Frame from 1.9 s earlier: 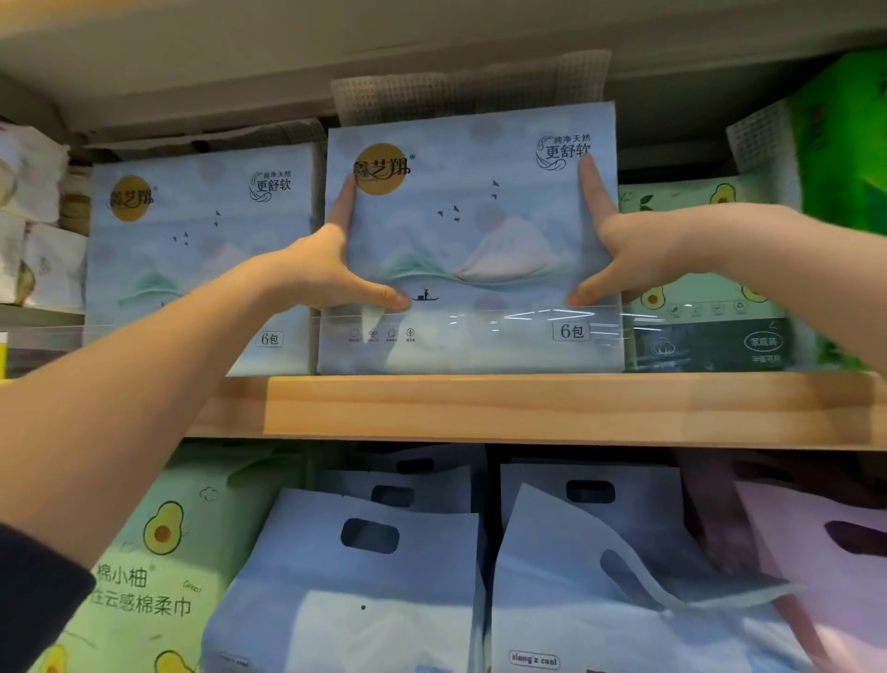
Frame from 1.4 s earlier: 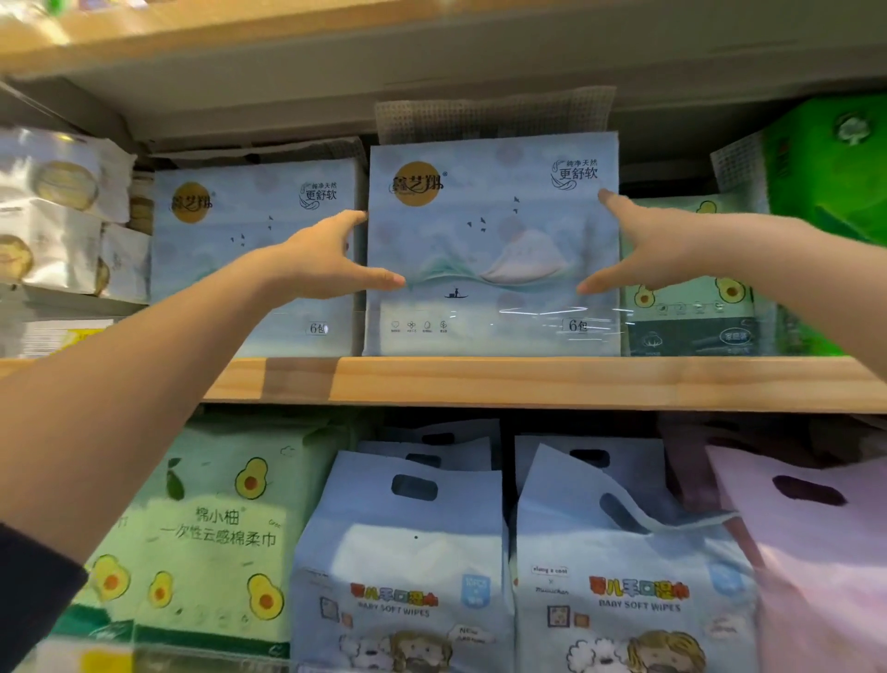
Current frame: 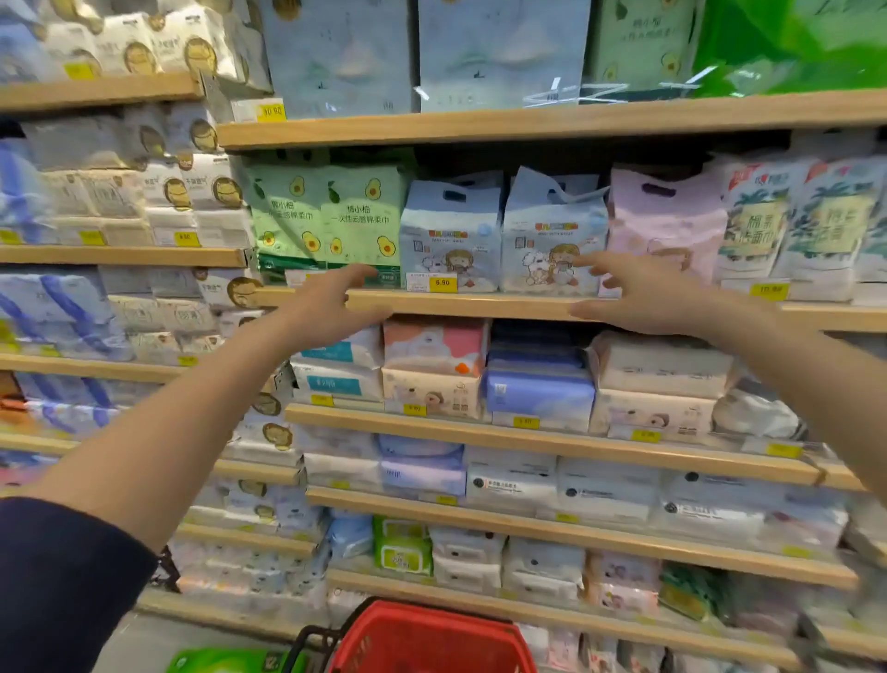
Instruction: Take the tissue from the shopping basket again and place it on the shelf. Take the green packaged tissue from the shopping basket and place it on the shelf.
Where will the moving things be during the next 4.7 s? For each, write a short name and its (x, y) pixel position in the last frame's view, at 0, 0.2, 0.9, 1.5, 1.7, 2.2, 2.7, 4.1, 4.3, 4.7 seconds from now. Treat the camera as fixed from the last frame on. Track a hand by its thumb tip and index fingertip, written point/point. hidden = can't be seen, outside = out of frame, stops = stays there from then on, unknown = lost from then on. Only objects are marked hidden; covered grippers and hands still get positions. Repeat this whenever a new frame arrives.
light green avocado-print tissue pack: hidden outside outside outside outside outside outside outside (450, 670) (445, 632)
left hand: (392, 306)/(378, 265) (380, 394)/(368, 354) (296, 665)/(306, 599) (408, 660)/(412, 614) (421, 650)/(423, 611) outside outside (433, 637)/(438, 634) (434, 635)/(439, 662) (423, 610)/(423, 604)
right hand: (566, 306)/(567, 255) (542, 394)/(547, 343) outside/(469, 614) outside/(515, 647) (511, 668)/(514, 626) outside/(458, 672) outside (477, 671)/(459, 652) (476, 658)/(462, 634) (486, 643)/(477, 589)

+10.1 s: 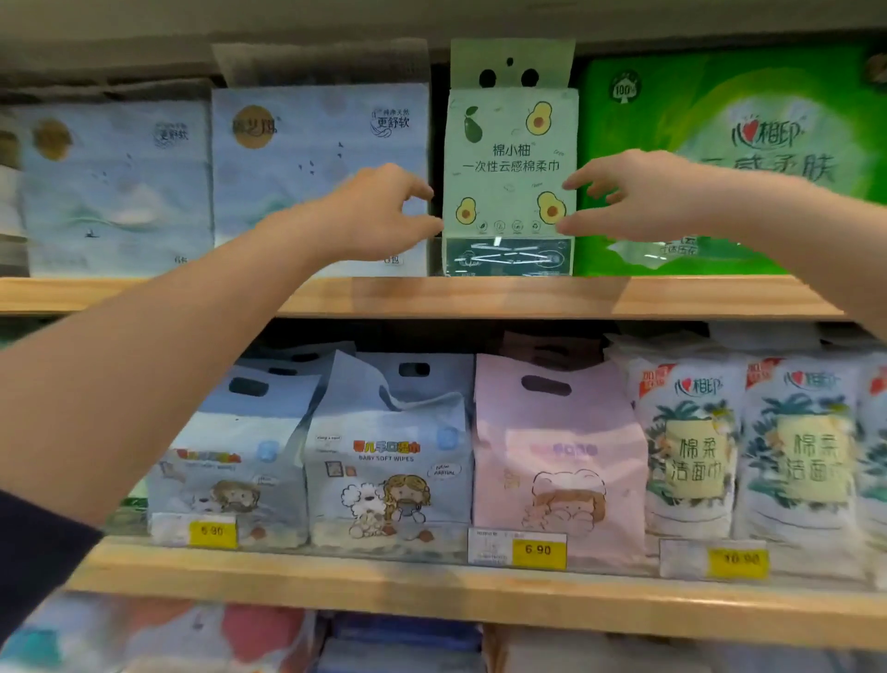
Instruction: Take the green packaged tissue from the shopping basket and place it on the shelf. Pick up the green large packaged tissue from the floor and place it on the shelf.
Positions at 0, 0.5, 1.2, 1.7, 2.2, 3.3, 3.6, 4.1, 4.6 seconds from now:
left hand: (444, 215)/(432, 183) (191, 471)/(200, 385) unknown
right hand: (549, 225)/(558, 183) (454, 454)/(456, 376) unknown

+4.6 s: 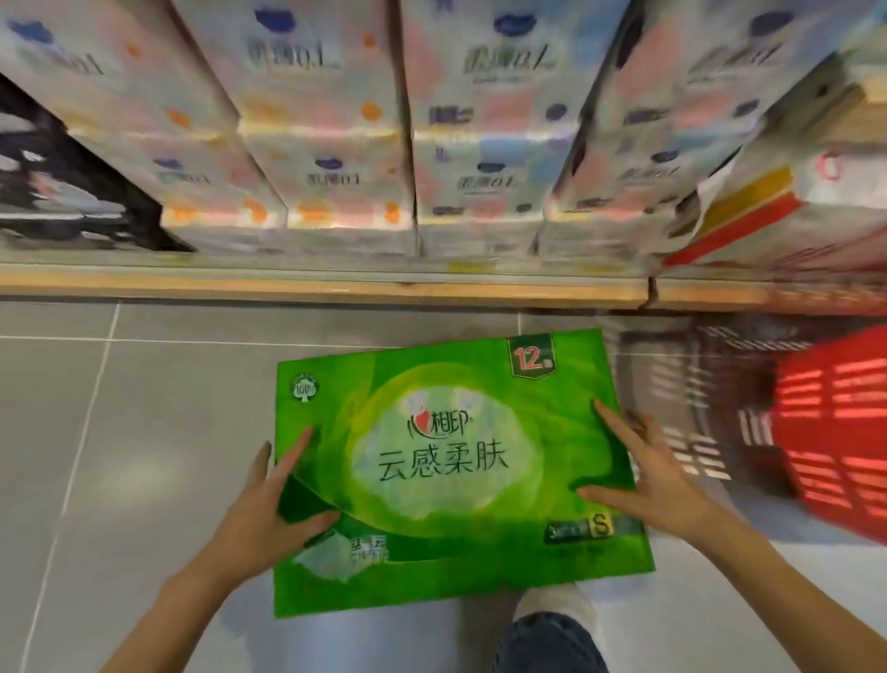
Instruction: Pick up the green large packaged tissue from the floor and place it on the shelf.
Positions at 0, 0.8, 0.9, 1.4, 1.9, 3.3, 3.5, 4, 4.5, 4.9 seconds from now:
large bright green tissue pack: (455, 469) (442, 463) (428, 460) hidden hidden hidden hidden hidden hidden hidden
left hand: (344, 518)/(314, 422) (314, 541)/(270, 412) (273, 556)/(216, 401) unknown
right hand: (576, 493)/(596, 393) (559, 488)/(594, 365) (586, 511)/(614, 350) unknown

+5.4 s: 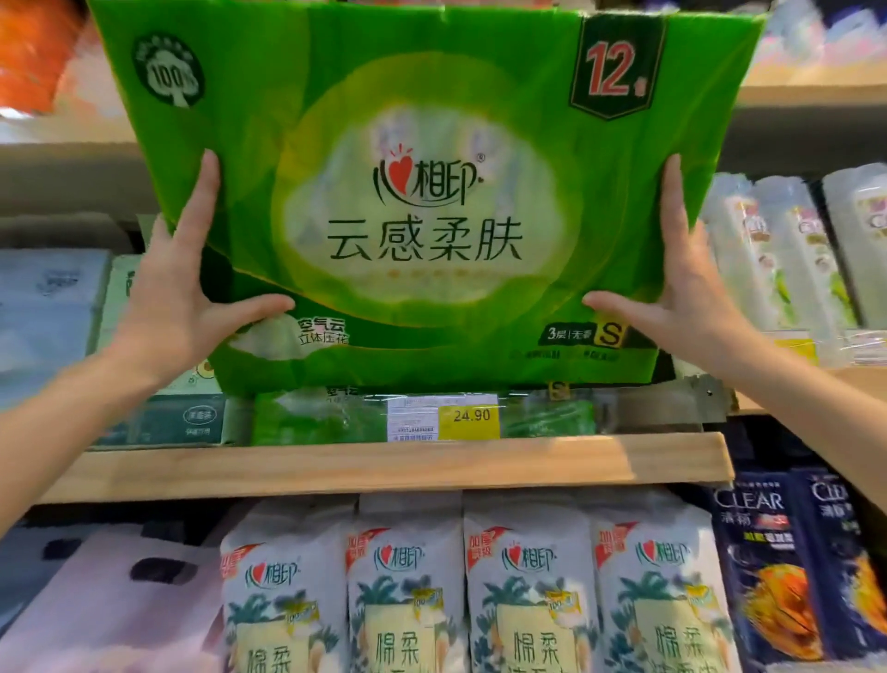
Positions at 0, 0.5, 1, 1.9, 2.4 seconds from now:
large bright green tissue pack: (432, 208) (416, 261) (410, 276) (416, 271) (416, 270)
left hand: (292, 300)/(212, 144) (285, 361)/(226, 214) (287, 356)/(215, 215) unknown
right hand: (581, 294)/(668, 159) (558, 343)/(638, 207) (539, 341)/(631, 209) (460, 257)/(531, 135) (458, 256)/(521, 126)

